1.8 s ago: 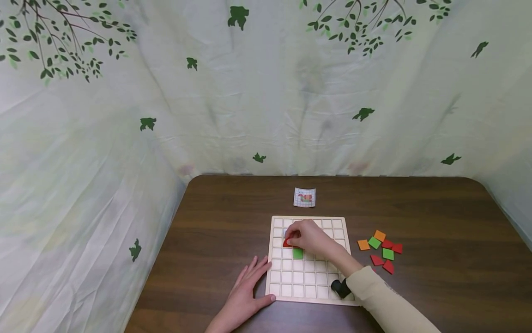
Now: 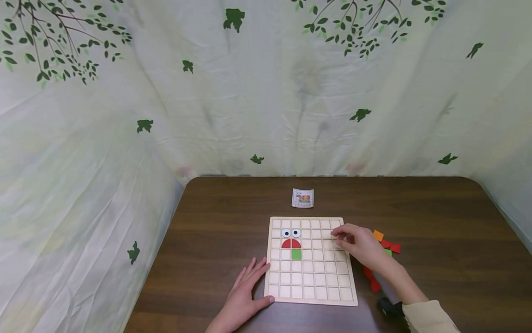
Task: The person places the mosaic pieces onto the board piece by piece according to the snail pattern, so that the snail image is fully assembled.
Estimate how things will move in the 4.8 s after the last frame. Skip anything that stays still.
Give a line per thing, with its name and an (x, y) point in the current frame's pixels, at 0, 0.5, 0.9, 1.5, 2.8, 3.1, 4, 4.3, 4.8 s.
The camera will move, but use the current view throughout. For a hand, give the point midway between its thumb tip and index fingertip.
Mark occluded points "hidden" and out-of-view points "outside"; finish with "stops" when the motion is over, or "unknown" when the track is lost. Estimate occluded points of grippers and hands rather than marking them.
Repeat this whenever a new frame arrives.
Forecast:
orange square tile: (361, 246) (361, 246) (361, 246) (361, 242) (326, 239) (319, 241) stops
right hand: (326, 239) (344, 239) (349, 243) (350, 244) (318, 239) (311, 241) stops

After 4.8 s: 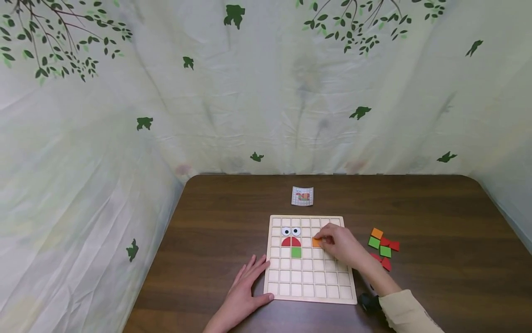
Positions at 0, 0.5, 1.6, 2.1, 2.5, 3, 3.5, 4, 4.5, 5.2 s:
green square tile: (374, 242) hidden (373, 241) (373, 242) (374, 245) (369, 240) (345, 239) (321, 245) (307, 260) (307, 264)
right hand: (309, 242) (335, 236) (362, 242) (362, 243) (361, 246) (358, 240) (333, 242) (312, 245) (299, 259) (299, 262)

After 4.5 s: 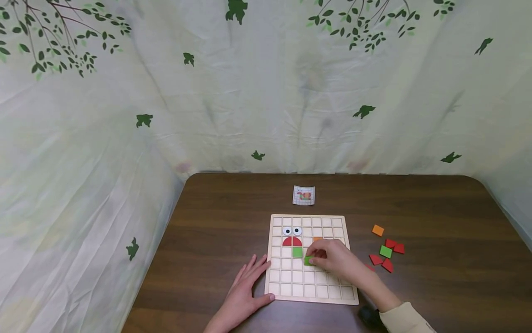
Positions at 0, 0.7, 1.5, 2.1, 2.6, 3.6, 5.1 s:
green square tile: (386, 252) (386, 252) (386, 252) (386, 252) (385, 251) (382, 253) (323, 261)
right hand: (301, 260) (300, 263) (340, 252) (366, 248) (375, 254) (371, 254) (315, 262)

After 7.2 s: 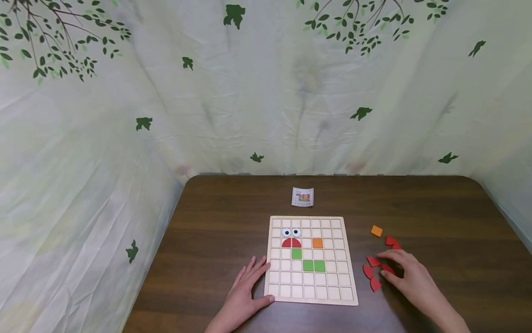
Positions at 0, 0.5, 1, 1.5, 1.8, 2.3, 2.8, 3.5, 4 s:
red quarter-circle tile: (373, 262) (373, 262) (369, 259) (358, 254) (344, 257) (331, 263) (329, 266) stops
right hand: (369, 264) (362, 263) (358, 261) (348, 257) (336, 259) (322, 265) (321, 267) (345, 265) (355, 272)

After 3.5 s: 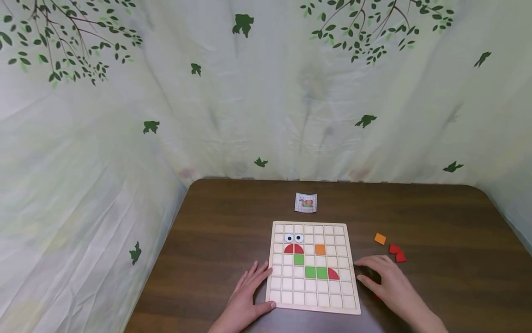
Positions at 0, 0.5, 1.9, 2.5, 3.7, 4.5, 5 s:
red quarter-circle tile: hidden (369, 279) (352, 261) (332, 254) (298, 268) stops
right hand: (348, 272) (358, 279) (340, 263) (322, 257) (290, 270) stops

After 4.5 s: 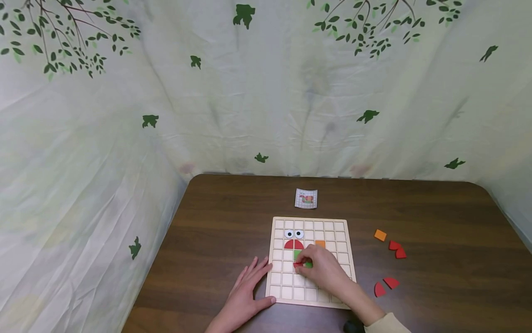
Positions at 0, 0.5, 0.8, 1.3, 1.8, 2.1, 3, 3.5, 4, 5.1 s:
red quarter-circle tile: (379, 290) (379, 290) (379, 290) (379, 290) (379, 290) (379, 291) (378, 272) (375, 265) (375, 264) (356, 252)
right hand: (289, 267) (291, 266) (304, 265) (335, 274) (361, 285) (366, 288) (363, 274) (362, 267) (361, 268) (347, 252)

